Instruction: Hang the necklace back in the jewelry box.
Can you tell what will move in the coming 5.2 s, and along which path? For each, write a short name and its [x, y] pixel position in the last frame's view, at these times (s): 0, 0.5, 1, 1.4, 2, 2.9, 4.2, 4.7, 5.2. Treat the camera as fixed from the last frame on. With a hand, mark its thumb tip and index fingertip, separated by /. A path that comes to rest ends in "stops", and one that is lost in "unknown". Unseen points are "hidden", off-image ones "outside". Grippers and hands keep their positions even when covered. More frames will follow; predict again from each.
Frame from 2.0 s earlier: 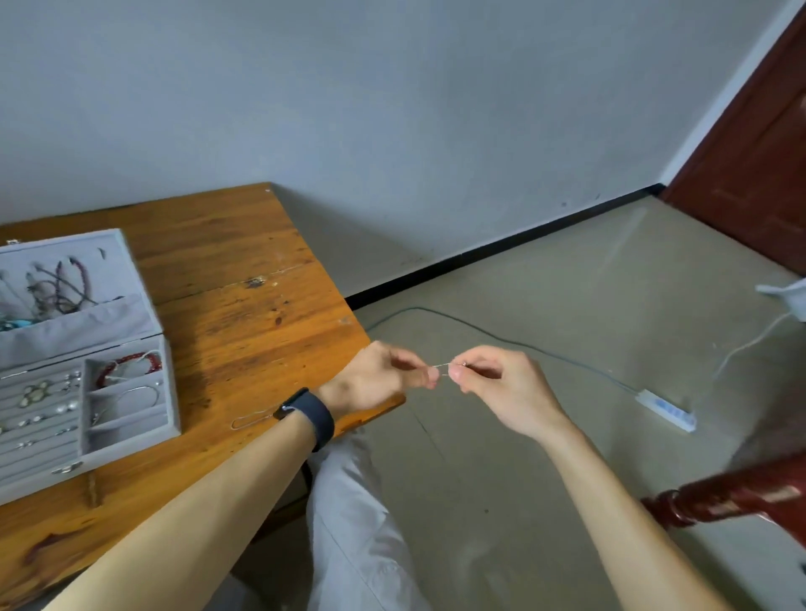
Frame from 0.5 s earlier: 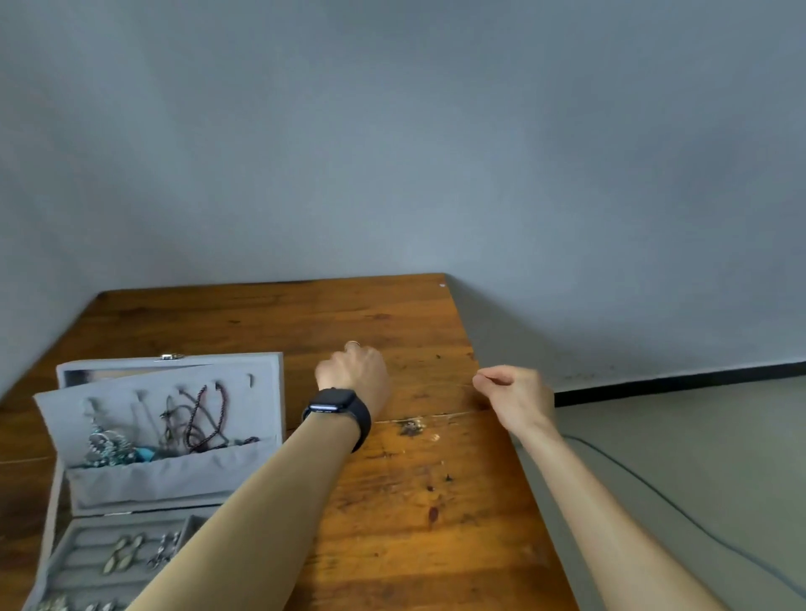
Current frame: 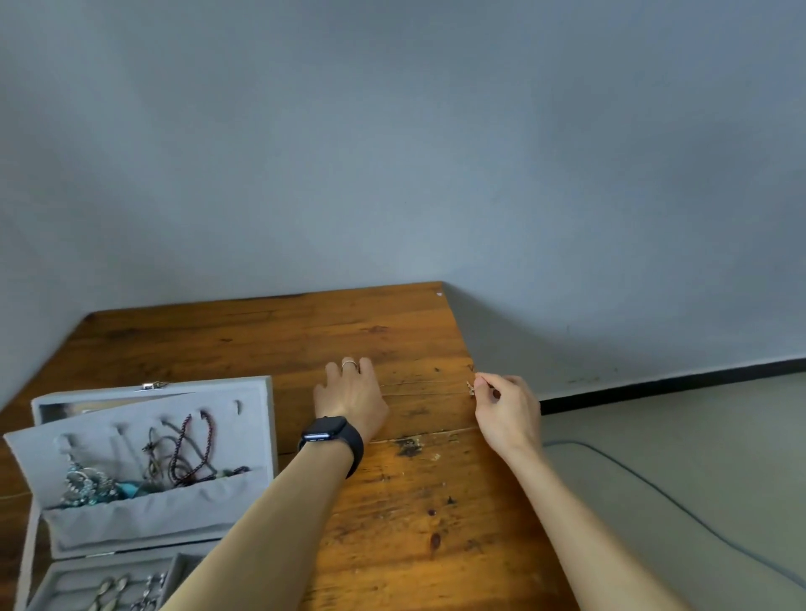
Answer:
thin silver chain necklace: outside outside outside outside outside [425, 463] [471, 424] [463, 425] [458, 424]
left hand: [363, 392]/[365, 374] [397, 477]/[397, 442] outside outside outside [408, 473]/[392, 420] [451, 458]/[450, 413] [439, 442]/[434, 406] [433, 443]/[424, 404]
right hand: [482, 380]/[477, 377] [522, 568]/[517, 540] outside outside outside [449, 436]/[447, 439] [495, 404]/[492, 403] stops

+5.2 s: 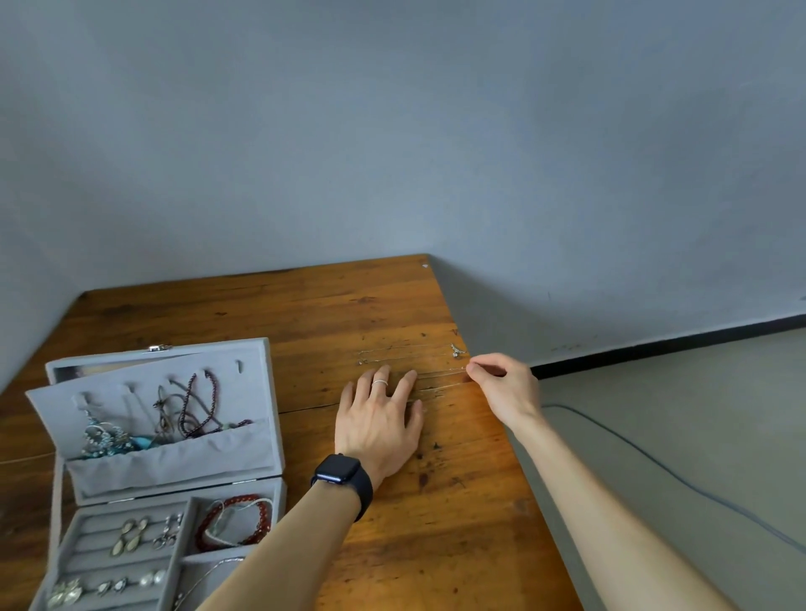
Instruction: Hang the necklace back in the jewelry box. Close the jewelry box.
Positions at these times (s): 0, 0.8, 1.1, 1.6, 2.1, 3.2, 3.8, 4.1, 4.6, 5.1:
gray jewelry box: [170, 494] [170, 494] [170, 494] [173, 500] [151, 529] [137, 607] [139, 606] outside outside [137, 608]
left hand: [419, 397]/[410, 365] [292, 493]/[314, 448] [95, 511]/[99, 456] [61, 437]/[68, 380] [3, 477]/outside outside outside outside outside outside/[63, 601]
right hand: [473, 363]/[470, 360] [369, 519]/[367, 495] [296, 558]/[305, 531] [263, 565]/[287, 525] [263, 567]/[289, 531] outside/[266, 573] outside/[266, 578] outside/[256, 580] outside/[244, 595] outside/[252, 593]

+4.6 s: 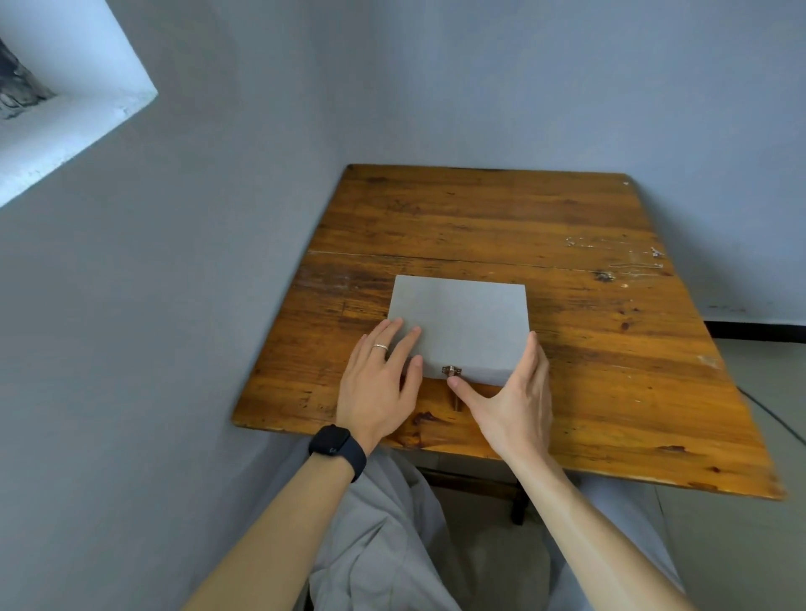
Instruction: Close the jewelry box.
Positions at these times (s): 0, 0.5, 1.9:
gray jewelry box: [458, 328] [461, 326] [437, 312]
left hand: [414, 356]/[411, 328] [425, 344]/[424, 311] [414, 332]/[403, 295]
right hand: [448, 379]/[534, 330] [451, 378]/[534, 333] [485, 378]/[508, 329]

